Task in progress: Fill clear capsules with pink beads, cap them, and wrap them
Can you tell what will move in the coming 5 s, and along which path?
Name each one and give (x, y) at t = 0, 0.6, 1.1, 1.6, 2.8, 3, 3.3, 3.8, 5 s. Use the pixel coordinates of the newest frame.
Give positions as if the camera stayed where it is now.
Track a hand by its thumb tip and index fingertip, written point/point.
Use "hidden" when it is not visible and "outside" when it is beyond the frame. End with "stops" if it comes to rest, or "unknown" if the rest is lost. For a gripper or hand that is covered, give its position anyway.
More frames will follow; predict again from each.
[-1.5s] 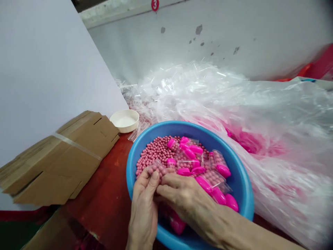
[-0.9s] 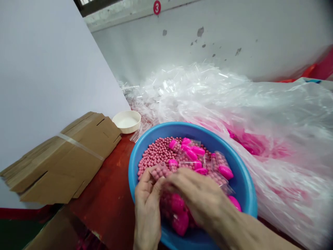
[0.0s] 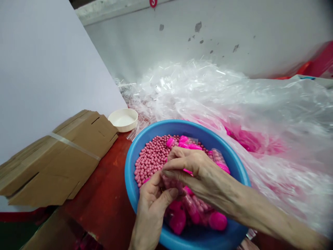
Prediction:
clear capsule of pink beads: (169, 183) (166, 183) (168, 186) (159, 174) (149, 176) (150, 175) (153, 176) (168, 182) (171, 182)
left hand: (182, 186)/(177, 168) (179, 186)/(179, 179) (181, 187)/(180, 173) (164, 178)/(163, 170) (154, 177)/(148, 173) (154, 175)/(148, 171) (158, 178)/(154, 170) (173, 187)/(174, 179) (179, 184)/(178, 174)

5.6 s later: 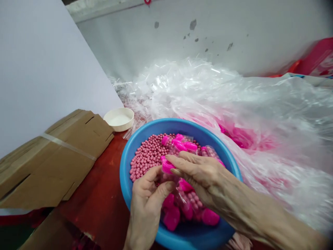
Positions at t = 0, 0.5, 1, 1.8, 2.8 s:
clear capsule of pink beads: (166, 178) (170, 188) (167, 186) (163, 182) (170, 185)
bright pink capsule cap: (168, 167) (171, 178) (170, 175) (165, 169) (175, 175)
left hand: (175, 180)/(176, 165) (180, 191)/(182, 183) (172, 188)/(168, 170) (166, 181)/(160, 161) (180, 191)/(166, 158)

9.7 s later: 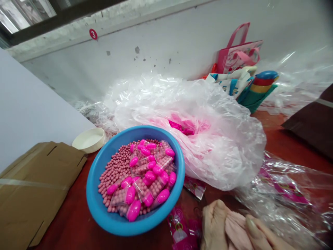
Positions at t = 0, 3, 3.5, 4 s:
beige cloth: (238, 231) (250, 220) (261, 219) (263, 222)

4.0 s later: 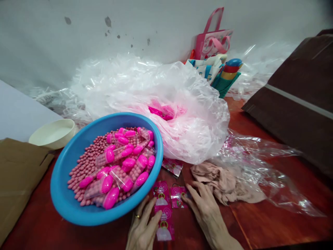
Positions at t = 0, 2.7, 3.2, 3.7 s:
pink printed wrapper sleeve: (178, 197) (106, 225) (106, 199) (105, 184)
left hand: (149, 221)/(160, 211) (93, 223)/(99, 210) unknown
right hand: (189, 193)/(186, 188) (114, 243)/(116, 230) (177, 203)/(171, 196) (167, 219)/(167, 212)

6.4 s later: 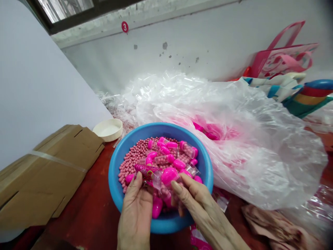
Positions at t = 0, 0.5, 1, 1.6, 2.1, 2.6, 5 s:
pink printed wrapper sleeve: (148, 174) (157, 173) (163, 168) (165, 175) (161, 171) (167, 170) (167, 181)
pink-capped capsule of beads: (171, 184) (175, 185) (175, 199) (180, 198) (176, 195) (179, 194) (176, 201)
left hand: (144, 170)/(145, 161) (154, 171)/(152, 172) (165, 168)/(166, 171) (171, 174)/(180, 175) (173, 170)/(178, 171) (174, 176)/(178, 186) (174, 195)/(176, 184)
right hand: (172, 181)/(176, 200) (177, 185)/(176, 198) (174, 191)/(173, 208) (180, 197)/(173, 199) (180, 199)/(172, 187) (183, 200)/(172, 189) unknown

